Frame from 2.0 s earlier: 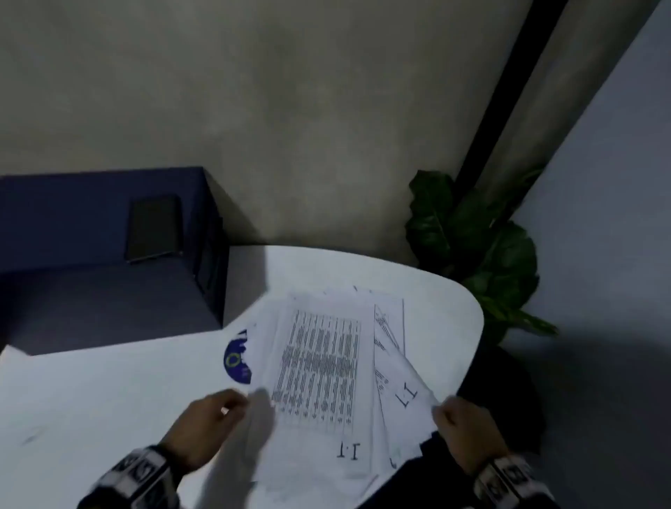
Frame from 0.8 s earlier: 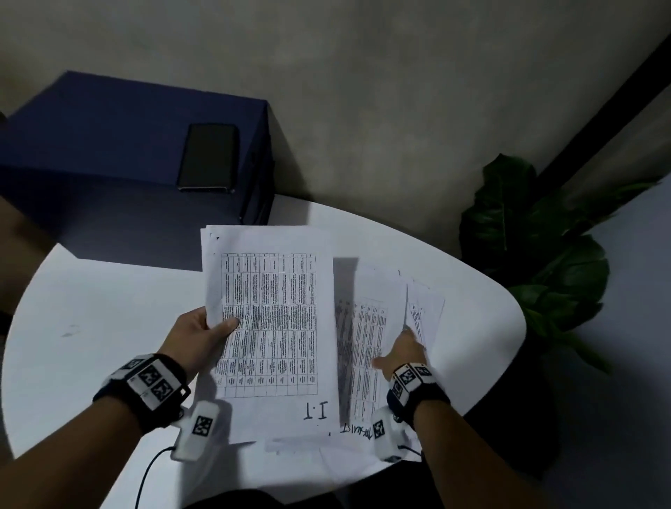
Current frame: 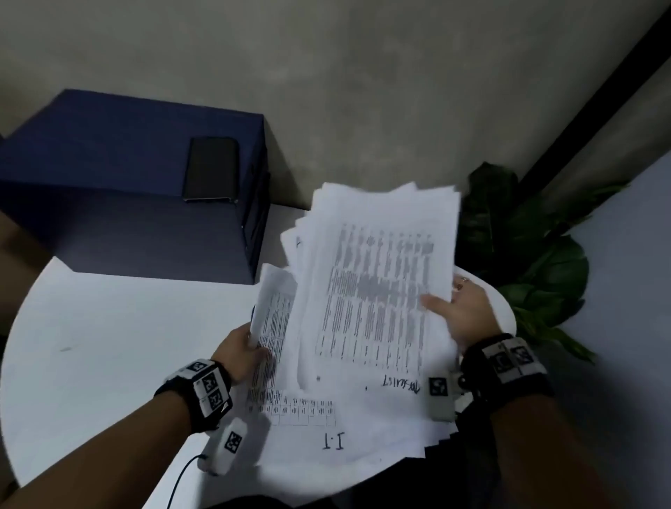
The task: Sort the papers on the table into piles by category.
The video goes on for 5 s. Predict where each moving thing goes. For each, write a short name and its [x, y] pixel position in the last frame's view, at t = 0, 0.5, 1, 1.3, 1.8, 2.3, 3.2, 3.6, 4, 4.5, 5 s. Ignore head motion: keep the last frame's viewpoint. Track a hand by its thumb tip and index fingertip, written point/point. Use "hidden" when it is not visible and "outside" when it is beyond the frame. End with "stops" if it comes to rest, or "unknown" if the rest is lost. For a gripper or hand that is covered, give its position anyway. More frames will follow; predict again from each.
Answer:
stack of printed papers: [294, 388] [317, 365] [286, 325] [287, 328] [298, 353] [319, 353] [326, 293] [297, 259] [260, 268] [245, 274] [273, 332]
batch of papers marked HR: hidden hidden [375, 321] [376, 331] [427, 279] [349, 325] hidden hidden hidden hidden hidden
batch of papers marked Admin: hidden hidden hidden hidden hidden hidden [351, 398] [372, 373] [362, 385] [368, 361] [370, 352]
left hand: [264, 353]/[264, 345] [274, 353]/[265, 342] [234, 325]/[228, 317] [236, 325]/[229, 317] [254, 359]/[251, 342] [274, 331]/[277, 333] [285, 311]/[280, 287] [251, 291]/[257, 293] [232, 300]/[228, 309] [215, 306]/[210, 321] [237, 343]/[225, 364]
right hand: [421, 298]/[427, 283] [371, 345]/[382, 346] [371, 346]/[380, 340] [369, 351]/[402, 325] [447, 294]/[460, 291] [382, 323]/[404, 302] [362, 297]/[374, 284] [384, 367]/[444, 370] [385, 349]/[420, 335] [358, 365]/[411, 345] [364, 358]/[398, 352]

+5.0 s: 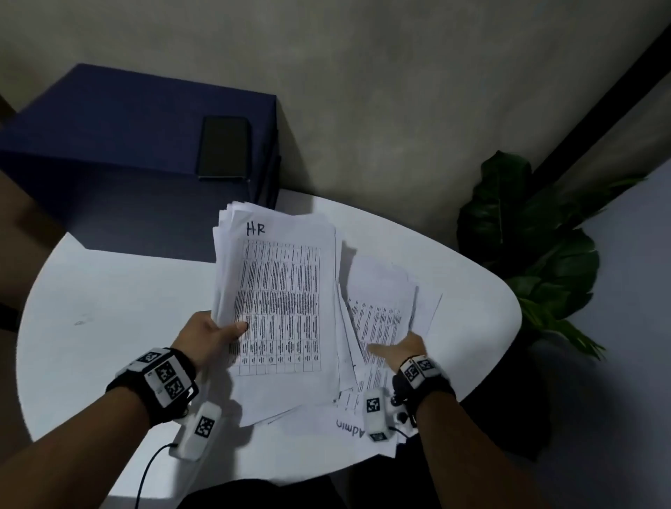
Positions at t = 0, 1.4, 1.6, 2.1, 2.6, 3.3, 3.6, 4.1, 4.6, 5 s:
stack of printed papers: [281, 313] [308, 337] [295, 322] [274, 305] [277, 312] [293, 389] [303, 349] [315, 337] [326, 238] [328, 268]
batch of papers marked IT: hidden [394, 314] [396, 316] [384, 324] [392, 314] [401, 278] [360, 331] hidden hidden hidden
left hand: [245, 323]/[234, 342] [278, 324]/[260, 317] [260, 316]/[254, 308] [238, 308]/[224, 303] [242, 316]/[229, 313] [271, 339]/[267, 335] [252, 296]/[264, 317] [285, 326]/[268, 315] [256, 261]/[256, 239] [292, 293]/[272, 260]
right hand: [369, 342]/[403, 338] [341, 328]/[356, 309] [377, 335]/[413, 328] [384, 348]/[410, 349] [406, 328]/[426, 322] [445, 289]/[465, 289] [395, 329]/[417, 319] [339, 335]/[368, 317] [381, 263]/[385, 252] [357, 287]/[370, 279]

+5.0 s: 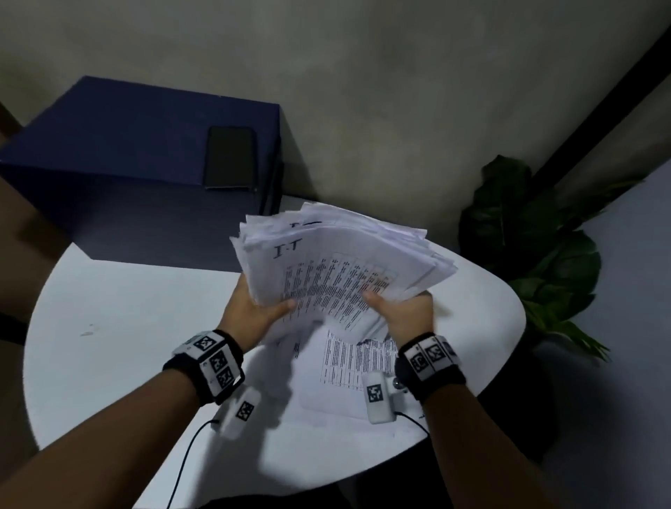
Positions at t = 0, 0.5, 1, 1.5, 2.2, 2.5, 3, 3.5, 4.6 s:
stack of printed papers: [335, 275] [301, 243] [264, 260] [274, 300] [271, 356] [297, 346] [300, 349] [294, 354] [294, 352]
batch of papers marked ADMIN in capitals: [351, 367] [365, 345] [385, 321] [385, 327] [370, 293] hidden hidden hidden hidden
batch of papers marked IT: hidden hidden hidden hidden hidden [382, 312] [379, 321] [433, 282] hidden
left hand: [300, 301]/[279, 268] [256, 263]/[252, 271] [237, 284]/[232, 288] [243, 316]/[229, 331] [254, 320]/[247, 343] [264, 319]/[243, 327] [254, 345]/[239, 337] [245, 345]/[231, 337] [253, 343]/[238, 336]
right hand: [365, 294]/[377, 286] [358, 345]/[416, 331] [382, 341]/[401, 338] [413, 339]/[423, 323] [406, 302]/[411, 299] [362, 326]/[384, 326] [376, 334]/[403, 331] [449, 286]/[460, 284] [393, 339]/[419, 335]

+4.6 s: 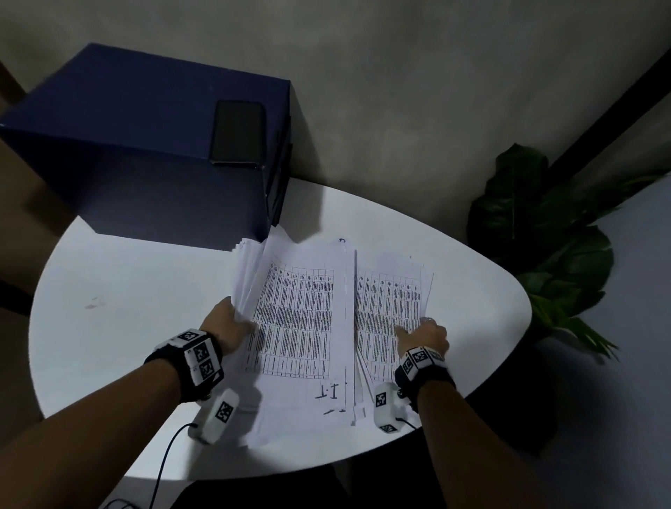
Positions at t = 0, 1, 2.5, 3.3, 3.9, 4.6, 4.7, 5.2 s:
stack of printed papers: [296, 334] [292, 335] [351, 185] [315, 247] [293, 270] [295, 341] [278, 346] [309, 329]
batch of papers marked IT: [390, 315] [462, 241] hidden hidden hidden hidden hidden hidden
batch of papers with red IT label: hidden [398, 377] [398, 377] [398, 377] [402, 298] [410, 260] [364, 287] hidden
left hand: [256, 323]/[241, 316] [254, 327]/[241, 318] [255, 240]/[248, 209] [265, 252]/[263, 259] [255, 280]/[243, 294] [271, 323]/[252, 338] [261, 295]/[258, 319] [262, 329]/[246, 320]
right hand: [396, 326]/[422, 323] [486, 255]/[500, 256] [380, 252]/[390, 233] [392, 313]/[433, 305] [409, 326]/[423, 316] [461, 274]/[470, 269] [413, 294]/[419, 287] [391, 319]/[424, 314]

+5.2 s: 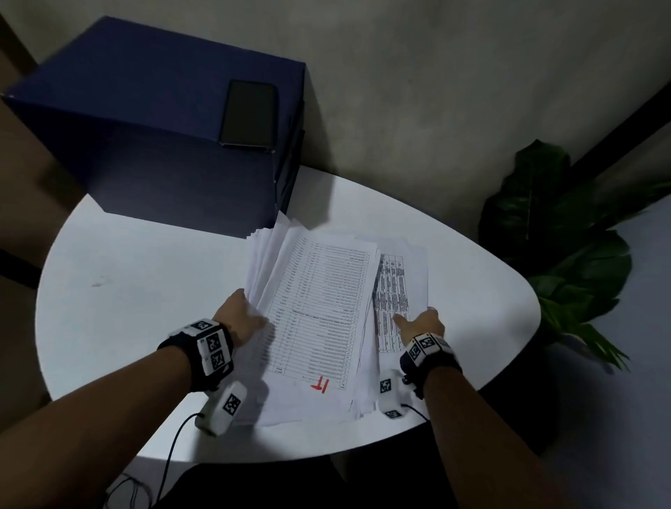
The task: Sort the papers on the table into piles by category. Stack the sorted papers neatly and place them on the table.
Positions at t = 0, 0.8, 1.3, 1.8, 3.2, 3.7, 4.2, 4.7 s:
stack of printed papers: [312, 320] [337, 324] [336, 314] [368, 247] [361, 249] [362, 248] [356, 247] [364, 248]
left hand: [265, 318]/[250, 307] [290, 304]/[276, 307] [301, 284]/[280, 283] [316, 240]/[318, 223] [325, 162]/[326, 158] [325, 143]/[329, 153] [311, 144]/[304, 127] [323, 210]/[319, 186]
right hand: [396, 315]/[429, 312] [379, 329]/[396, 322] [371, 307]/[393, 288] [417, 259]/[427, 250] [468, 212]/[466, 202] [411, 234]/[452, 212] [419, 223]/[451, 194] [412, 239]/[430, 229]

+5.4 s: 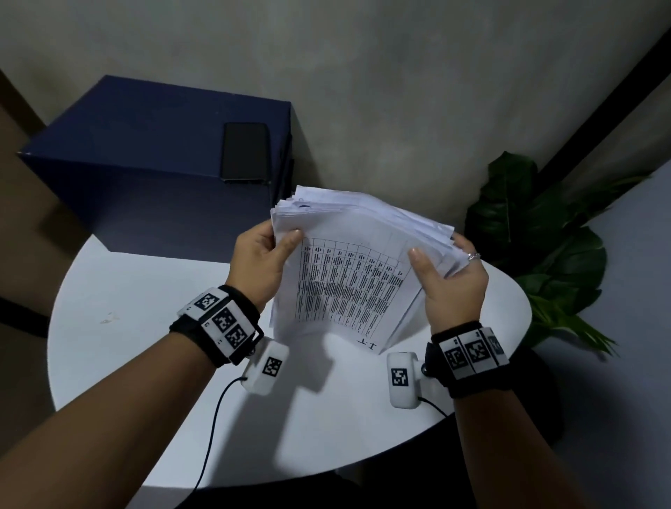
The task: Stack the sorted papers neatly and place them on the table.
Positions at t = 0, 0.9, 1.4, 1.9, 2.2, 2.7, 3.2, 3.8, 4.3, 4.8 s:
stack of printed papers: [354, 271] [356, 267] [356, 269] [348, 308] [351, 294] [359, 283] [362, 285] [349, 327] [346, 337] [346, 335]
single sheet marked IT: hidden hidden hidden [365, 266] [375, 254] [384, 256] [386, 258] [372, 294] [408, 245] [365, 326]
left hand: [299, 232]/[304, 225] [292, 191]/[301, 195] [304, 181]/[309, 183] [339, 265]/[336, 239] [326, 317]/[333, 282] [323, 280]/[313, 261] [326, 278]/[307, 258] [312, 316]/[298, 306] [303, 314]/[291, 319] [286, 282]/[296, 306]
right hand: [414, 251]/[434, 235] [445, 228]/[442, 228] [449, 226]/[455, 220] [396, 262]/[402, 262] [385, 304]/[378, 296] [377, 319]/[375, 302] [392, 308]/[388, 302] [394, 329]/[415, 302] [445, 266]/[445, 262] [423, 346]/[404, 343]

